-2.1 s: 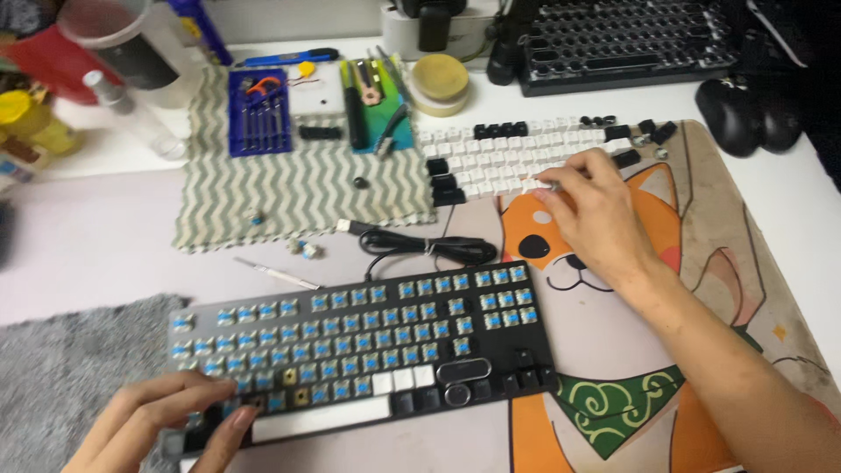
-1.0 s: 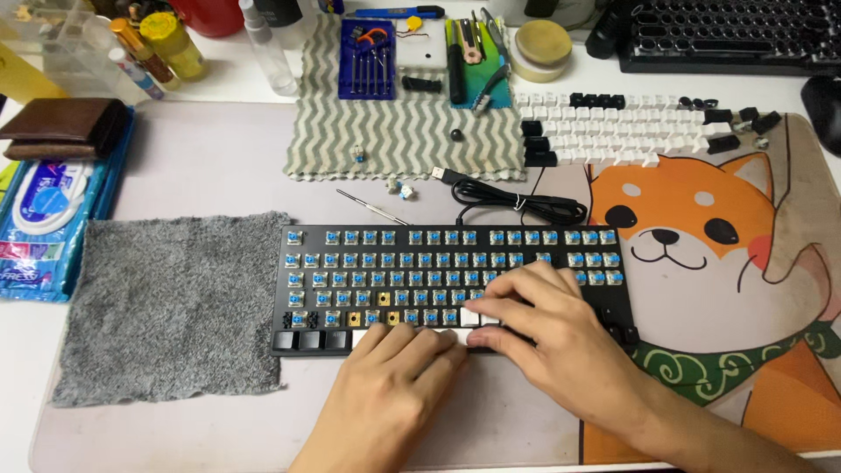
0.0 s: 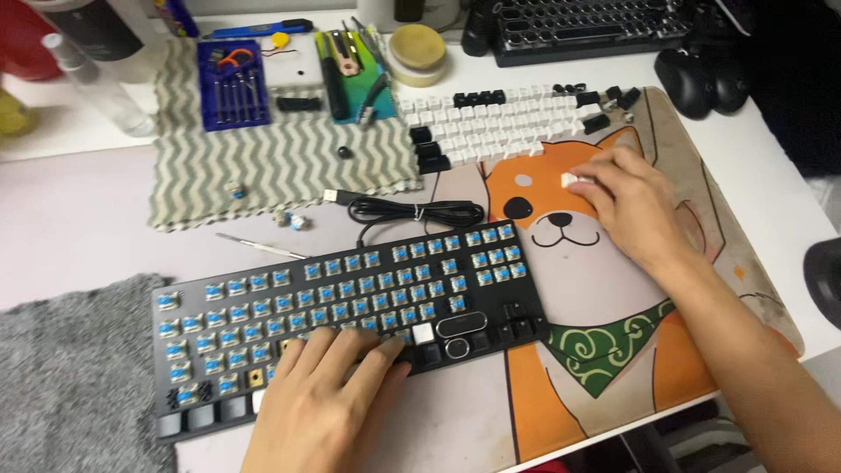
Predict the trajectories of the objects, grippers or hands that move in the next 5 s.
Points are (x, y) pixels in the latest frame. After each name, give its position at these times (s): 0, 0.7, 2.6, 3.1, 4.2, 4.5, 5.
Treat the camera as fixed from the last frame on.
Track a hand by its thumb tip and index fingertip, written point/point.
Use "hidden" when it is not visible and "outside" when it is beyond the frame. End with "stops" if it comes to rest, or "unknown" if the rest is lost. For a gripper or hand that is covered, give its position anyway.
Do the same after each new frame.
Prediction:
white keycap: (570, 180) (549, 144) (514, 148) (514, 148) hidden hidden hidden
white keycap: (423, 334) (423, 334) (412, 336) (408, 336) (580, 166) (565, 143) (563, 140)
left hand: (406, 366)/(396, 342) (419, 348)/(399, 339) (387, 385)/(400, 372) (394, 365)/(391, 349) (406, 361)/(398, 335) (387, 367)/(382, 335) (388, 370)/(383, 338)
right hand: (573, 180)/(573, 168) (550, 146)/(551, 134) (421, 337)/(415, 324) (416, 339)/(406, 323) (585, 165)/(582, 155) (570, 147)/(569, 132) (572, 147)/(577, 132)

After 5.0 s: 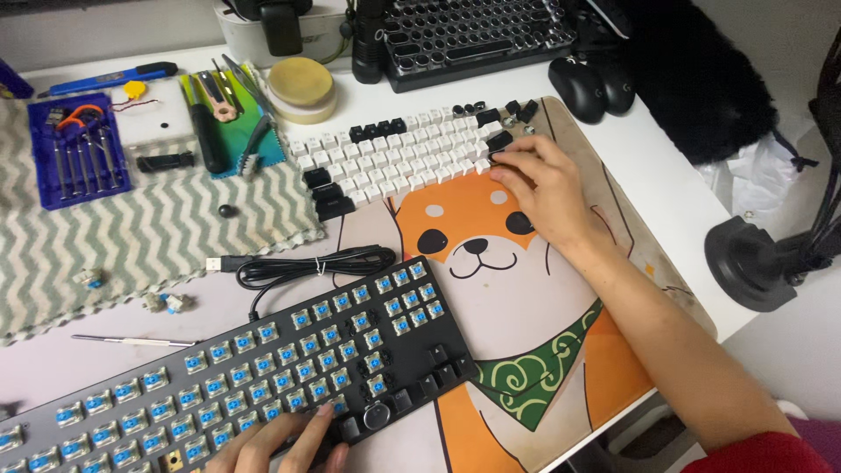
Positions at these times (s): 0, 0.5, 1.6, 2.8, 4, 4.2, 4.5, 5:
row of three black keycaps: outside outside outside (365, 221) (360, 215) (358, 217) stops
left hand: (336, 437)/(325, 404) (298, 472)/(291, 444) outside (357, 240)/(350, 213) (338, 236)/(334, 209) (336, 237)/(330, 207) (234, 270)/(227, 275) outside
right hand: (492, 171)/(494, 155) (484, 162)/(487, 152) outside (383, 227)/(367, 202) (380, 221)/(371, 203) (379, 224)/(369, 203) (365, 249)/(361, 231) outside/(289, 447)

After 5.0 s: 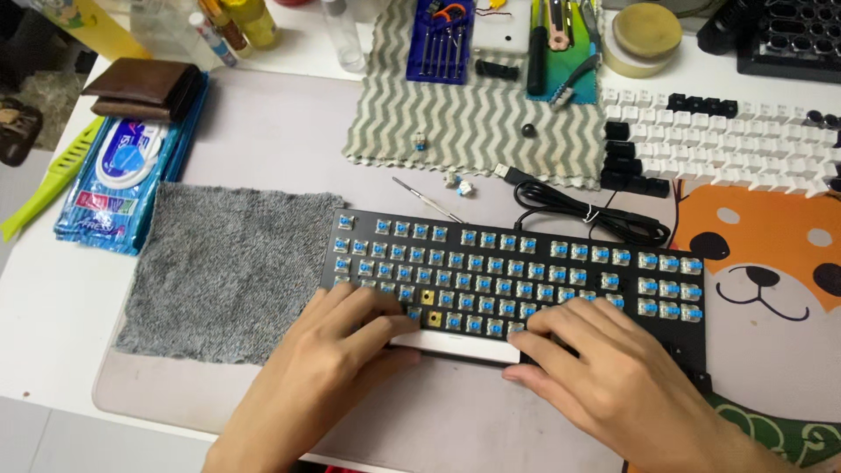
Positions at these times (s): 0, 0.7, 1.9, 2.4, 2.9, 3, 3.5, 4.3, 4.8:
white spacebar keycap: (455, 346) (461, 341) (769, 219) (739, 194) (732, 189) stops
pair of black keycaps: (553, 357) (553, 357) (553, 357) (553, 357) (553, 357) (553, 357) (555, 359) (586, 358) (822, 273)
left hand: (416, 356)/(412, 332) (409, 351)/(413, 327) (458, 373)/(467, 347) (477, 381)/(495, 356) (497, 412)/(493, 369) (491, 405)/(493, 370) (481, 385)/(496, 368) (502, 383)/(491, 372) (539, 379)/(544, 349)
right hand: (507, 374)/(517, 344) (505, 370)/(511, 339) (827, 244)/(833, 223) (754, 202)/(746, 186) (727, 214)/(728, 189) (686, 263)/(679, 242) (544, 372)/(556, 349) (583, 358)/(603, 362) (827, 279)/(817, 259)

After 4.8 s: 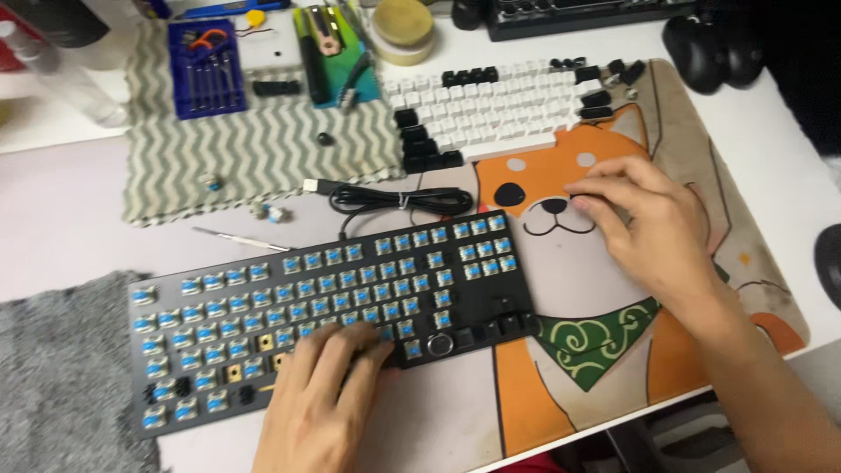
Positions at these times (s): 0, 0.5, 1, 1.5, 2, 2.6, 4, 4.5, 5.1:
pair of black keycaps: (573, 194) (573, 194) (572, 194) (581, 154) (560, 130) stops
round silver-rimmed black keycap: (440, 344) (440, 344) (440, 344) (440, 344) (440, 344) (440, 344) (484, 319) (555, 255) (599, 125)
left hand: (392, 376)/(388, 345) (456, 309)/(445, 287) (543, 208)/(549, 184) (426, 289)/(422, 258) (314, 367)/(306, 347) (420, 377)/(414, 345) (505, 338)/(457, 291) (534, 332)/(521, 274) (431, 368)/(429, 353)
right hand: (579, 198)/(570, 184) (576, 203)/(570, 180) (591, 211)/(583, 180) (571, 162)/(571, 144) (556, 139)/(570, 115) (454, 352)/(444, 317) (524, 334)/(479, 311) (567, 270)/(558, 248) (606, 134)/(599, 126)

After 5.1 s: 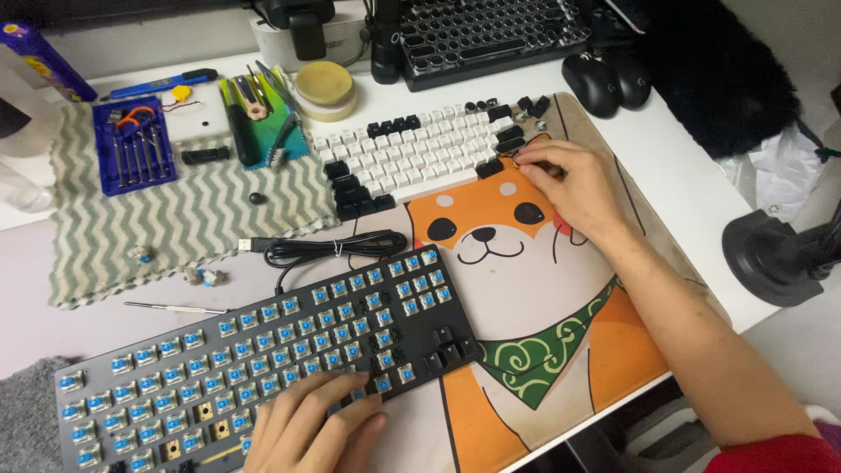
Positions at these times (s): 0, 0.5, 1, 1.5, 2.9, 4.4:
black arrow keycap: (435, 361) (435, 361) hidden hidden (497, 281) (503, 280)
black arrow keycap: (470, 348) (470, 348) (470, 348) (470, 348) (470, 348) (534, 306)
left hand: (383, 414)/(380, 400) (383, 412)/(380, 402) (364, 414)/(351, 403) (367, 413)/(351, 406) (455, 358)/(446, 324) (459, 348)/(453, 323)
right hand: (524, 168)/(517, 161) (529, 166)/(525, 152) (522, 162)/(518, 149) (442, 382)/(423, 355) (505, 297)/(494, 259) (524, 314)/(518, 296)

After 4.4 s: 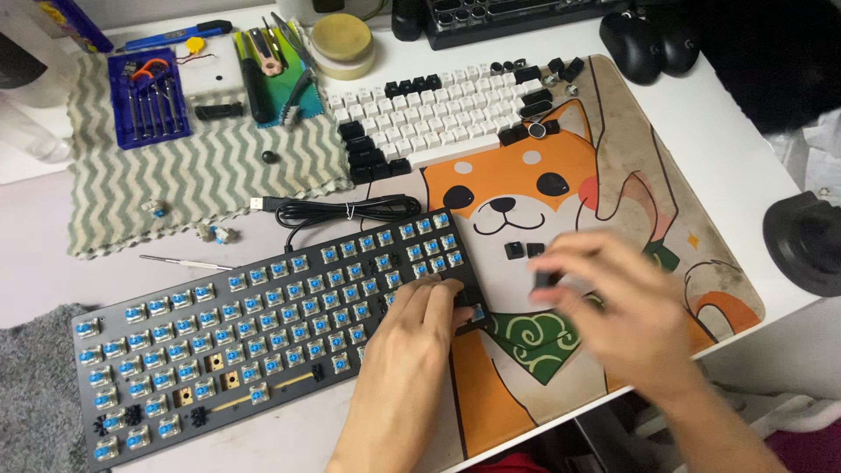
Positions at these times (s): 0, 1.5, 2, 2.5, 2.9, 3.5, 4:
black keyboard with blue switches: (279, 336) (279, 336) (243, 348) (316, 319) (313, 331) stops
small silver screwdriver: (187, 263) (187, 263) (187, 263) (187, 263) (187, 263) (183, 265) (61, 278)
left hand: (464, 318)/(460, 292) (174, 398)/(169, 366) (74, 457)/(59, 430) (29, 441)/(48, 386) outside/(9, 404) outside outside
right hand: (535, 286)/(529, 266) (566, 121)/(567, 102) (552, 170)/(553, 145) (511, 245)/(499, 229) (542, 218)/(532, 199) (190, 284)/(197, 265) (56, 269)/(62, 264)

